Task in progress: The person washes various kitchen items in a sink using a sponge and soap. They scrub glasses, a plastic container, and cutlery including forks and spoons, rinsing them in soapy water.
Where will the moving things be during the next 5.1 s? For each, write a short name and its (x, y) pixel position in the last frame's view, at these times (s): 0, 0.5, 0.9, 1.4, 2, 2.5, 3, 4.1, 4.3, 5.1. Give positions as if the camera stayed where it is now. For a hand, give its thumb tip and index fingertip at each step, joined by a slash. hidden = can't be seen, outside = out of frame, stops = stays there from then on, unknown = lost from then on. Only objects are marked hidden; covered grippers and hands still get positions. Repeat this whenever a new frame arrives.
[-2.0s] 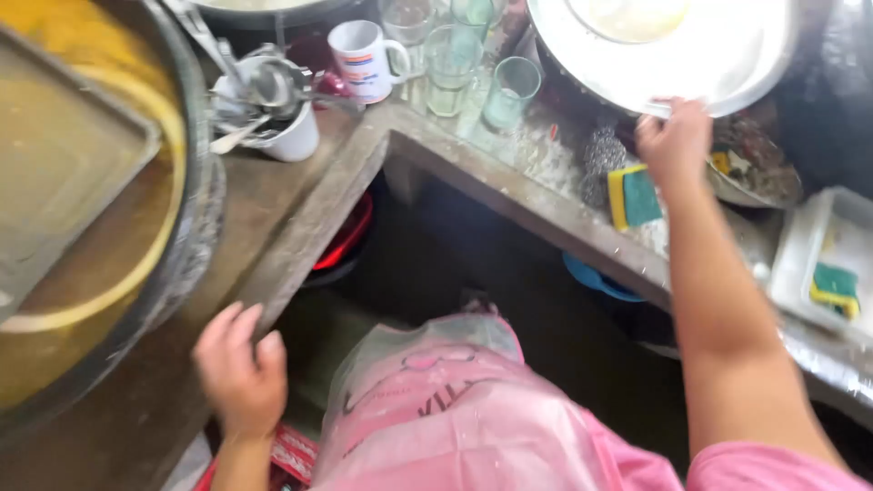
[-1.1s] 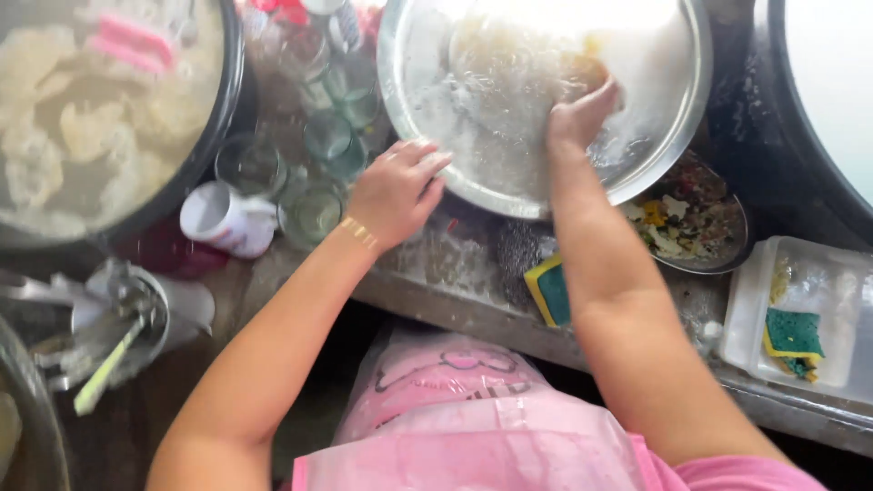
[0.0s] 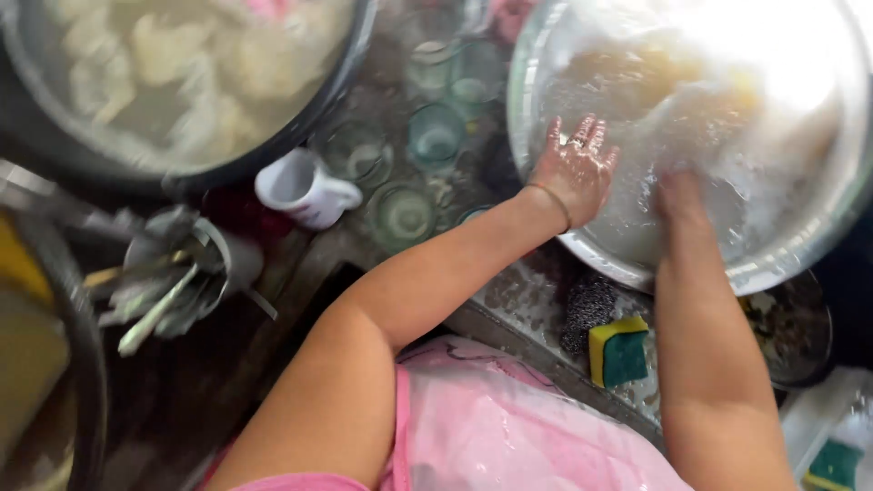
clear drinking glass: (402, 215) (402, 215) (364, 205) (623, 164) (630, 177) (635, 186) stops
blue-tinted drinking glass: (436, 136) (436, 136) (418, 106) (705, 168) (741, 174) stops
wide clear glass: (357, 153) (357, 153) (357, 153) (357, 153) (357, 153) (334, 127) (469, 110) (622, 18) (622, 18) hidden
green-tinted drinking glass: (475, 75) (475, 75) (475, 75) (475, 75) (469, 47) (434, 103) (552, 79) hidden hidden hidden
short green-tinted glass: (476, 218) (476, 218) (476, 218) (476, 218) (476, 218) (476, 218) (476, 218) (476, 218) (476, 218) (470, 195)
blue patterned mug: outside outside outside outside outside outside outside outside (481, 18) (579, 127)
left hand: (603, 187)/(613, 153) (434, 207)/(366, 156) (401, 220)/(374, 242) (652, 145)/(597, 163) (371, 172)/(347, 146) (367, 160)/(362, 162) (492, 156)/(478, 171) (425, 32)/outside (453, 65)/(435, 37) (466, 145)/(481, 127)
right hand: (656, 170)/(677, 157) (464, 142)/(434, 110) (428, 141)/(432, 133) (715, 169)/(690, 177) (415, 79)/(421, 16) (423, 74)/(434, 64) (584, 54)/(604, 59) (665, 133)/(681, 110) (656, 168)/(667, 144) (454, 240)/(461, 224)

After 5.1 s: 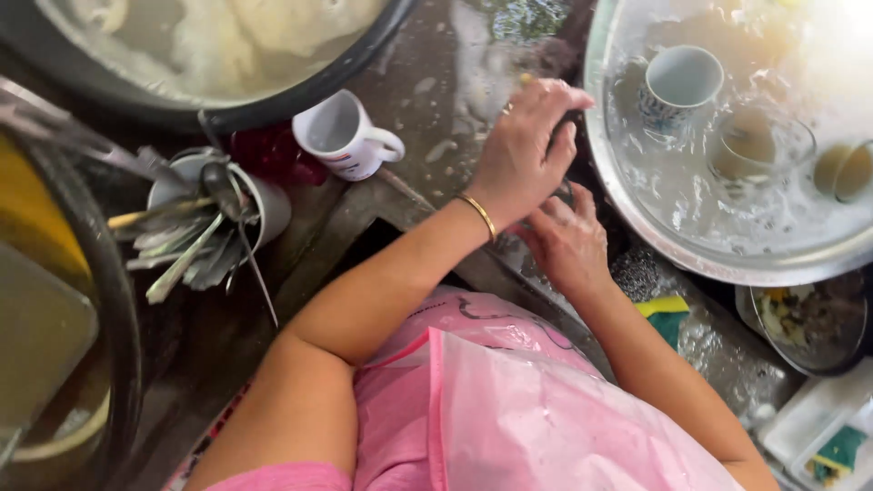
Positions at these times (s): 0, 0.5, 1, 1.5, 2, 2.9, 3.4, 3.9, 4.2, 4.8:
short green-tinted glass: (556, 186) (569, 169) (812, 82) (865, 243) hidden hidden hidden hidden hidden hidden
white printed mug: (341, 135) (336, 128) (653, 85) (750, 25) outside stops
translucent pink plastic cup: (273, 155) (273, 155) (273, 155) (273, 155) (273, 155) (771, 68) (769, 142) stops
small white plastic bucket: (225, 205) (225, 205) (225, 205) (225, 205) (225, 205) (206, 210) (238, 198) (452, 207) (675, 352) (748, 377)
left hand: (564, 127)/(587, 108) (359, 162)/(343, 149) (646, 102)/(634, 112) (726, 38)/(722, 9) (328, 310)/(312, 294) (232, 265)/(155, 232) (221, 218)/(215, 216) (423, 228)/(402, 165) (633, 340)/(640, 306) (687, 374)/(731, 321)
right hand: (516, 225)/(526, 209) (649, 138)/(577, 150) outside/(827, 91) (822, 160)/outside (297, 205)/(275, 163) (788, 67)/(800, 58) (235, 214)/(260, 169) (487, 239)/(516, 189) (704, 403)/(712, 375) (867, 456)/(860, 440)

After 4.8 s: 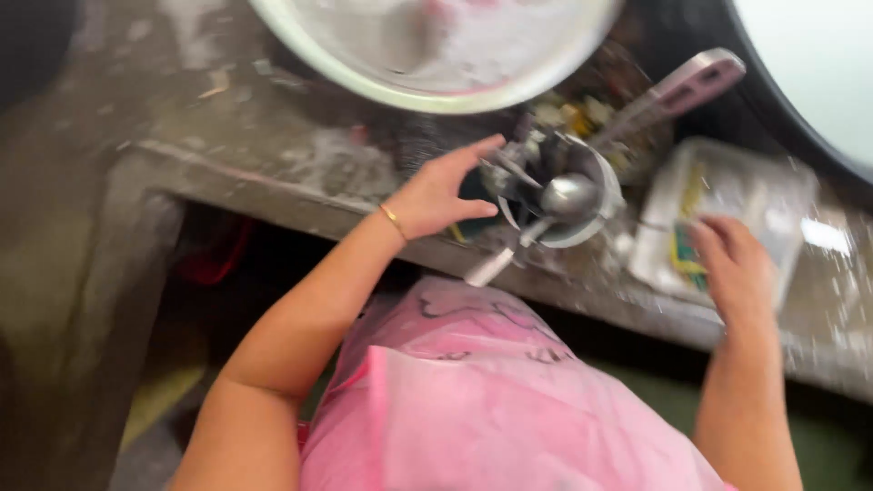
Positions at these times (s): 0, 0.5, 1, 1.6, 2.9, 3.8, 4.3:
worn green and yellow sponge: (689, 250) (702, 222) (693, 226) (734, 232) (772, 220) (743, 230) (776, 243)
large metal spoon: (566, 199) (566, 199) (559, 198) (594, 175) hidden (628, 285) (631, 296)
left hand: (493, 213)/(501, 141) (445, 198)/(473, 164) (535, 246)/(499, 228) (594, 203)/(565, 211) (726, 244)/(728, 251) (706, 247)/(711, 254) (742, 257)/(735, 263)
right hand: (696, 228)/(696, 222) (673, 218)/(726, 202) (681, 232)/(691, 212) (725, 234)/(736, 225) (782, 184)/(761, 185) outside outside

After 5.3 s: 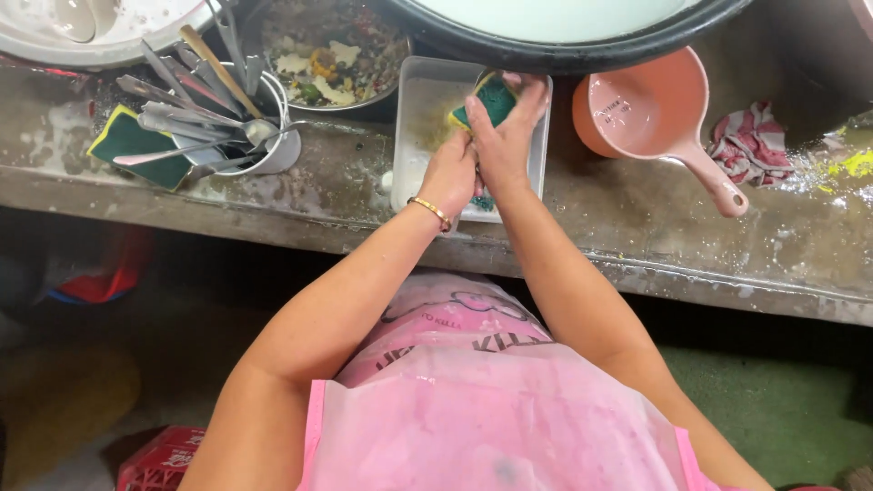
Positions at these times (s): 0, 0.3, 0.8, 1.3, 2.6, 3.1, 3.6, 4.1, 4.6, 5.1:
worn green and yellow sponge: (487, 105) (486, 145) (473, 131) (493, 166) (483, 128) (434, 133) (506, 127) (468, 149) (499, 113) (539, 95)
large metal spoon: (480, 138) (503, 112) (488, 90) (432, 98) (613, 114) stops
metal fork: hidden hidden hidden hidden (163, 103) (404, 154) (461, 175) (474, 138) (486, 108) (492, 124)
left hand: (475, 142)/(483, 155) (435, 164)/(443, 171) (453, 151)/(458, 162) (413, 74)/(426, 83) (94, 71)/(136, 81) (379, 165)/(397, 164) (434, 191)/(424, 212) (483, 140)/(480, 131) (437, 168)/(455, 156) (459, 169)/(463, 180)
right hand: (473, 100)/(505, 80) (471, 156)/(485, 144) (466, 123)/(464, 124) (481, 153)/(482, 182) (480, 143)/(488, 116) (416, 126)/(442, 114) (496, 102)/(502, 96) (465, 118)/(462, 118) (518, 85)/(476, 91) (557, 65)/(529, 73)

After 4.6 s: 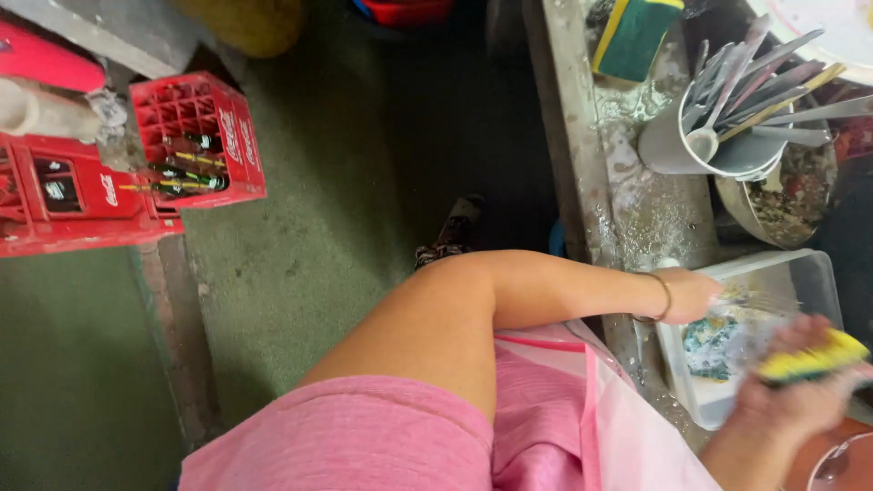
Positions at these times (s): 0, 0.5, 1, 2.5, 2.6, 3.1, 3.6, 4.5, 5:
small white plastic bucket: (709, 132) (709, 132) (709, 132) (709, 132) (709, 132) (709, 132) (709, 132) (707, 87) (710, 87)
worn green and yellow sponge: (810, 359) (852, 395) (709, 382) (732, 313) (722, 318) (739, 340) (744, 351) stops
metal fork: (737, 301) (711, 306) (729, 317) outside stops
metal fork: hidden hidden hidden hidden hidden (523, 75) (559, 89) (569, 68) outside
left hand: (693, 299)/(708, 309) (682, 310)/(671, 317) (825, 384)/(816, 400) (852, 24)/(805, 44) outside (586, 84)/(582, 44) (585, 103)/(570, 79) (575, 69)/(570, 42) outside
right hand: (869, 378)/(820, 326) outside (786, 385)/(778, 384) (736, 313)/(774, 332) (728, 317)/(768, 333) (746, 330)/(774, 339) (733, 281)/(752, 284) (611, 81)/(724, 58) (677, 160)/(732, 86)

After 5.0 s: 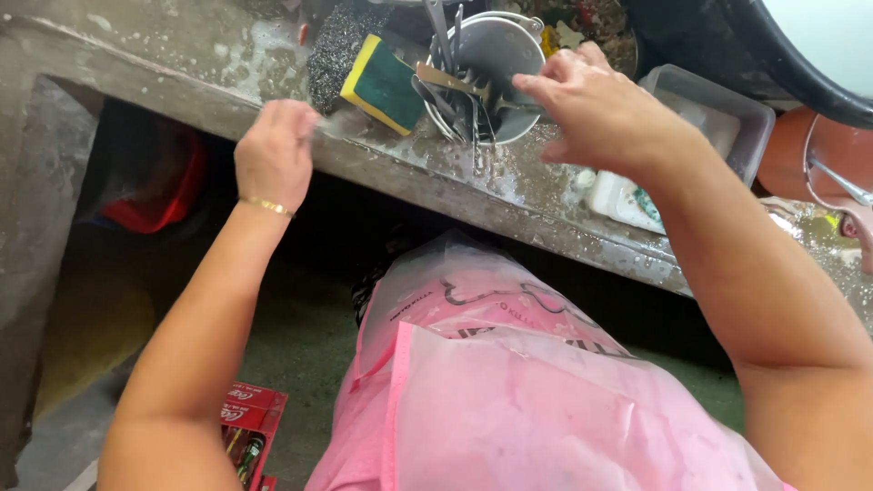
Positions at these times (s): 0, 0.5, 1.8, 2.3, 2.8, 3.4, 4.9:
small white plastic bucket: (486, 79) (486, 79) (486, 79) (486, 79) (486, 79) (491, 69) (545, 12)
bunch of metal cutlery: (453, 85) (442, 21) (708, 90) (686, 157) (707, 162) stops
worn green and yellow sponge: (695, 162) (695, 162) (695, 162) hidden hidden (681, 195) (694, 203)
left hand: (305, 114)/(308, 120) (511, 88)/(509, 62) (653, 121)/(713, 33) (682, 163)/(672, 142) (508, 58)/(525, 18) (492, 94)/(476, 81) outside
right hand: (546, 163)/(517, 79) (545, 83)/(572, 74) (712, 157)/(727, 132) (653, 190)/(690, 153) (677, 203)/(676, 169) (682, 204)/(689, 177) unknown

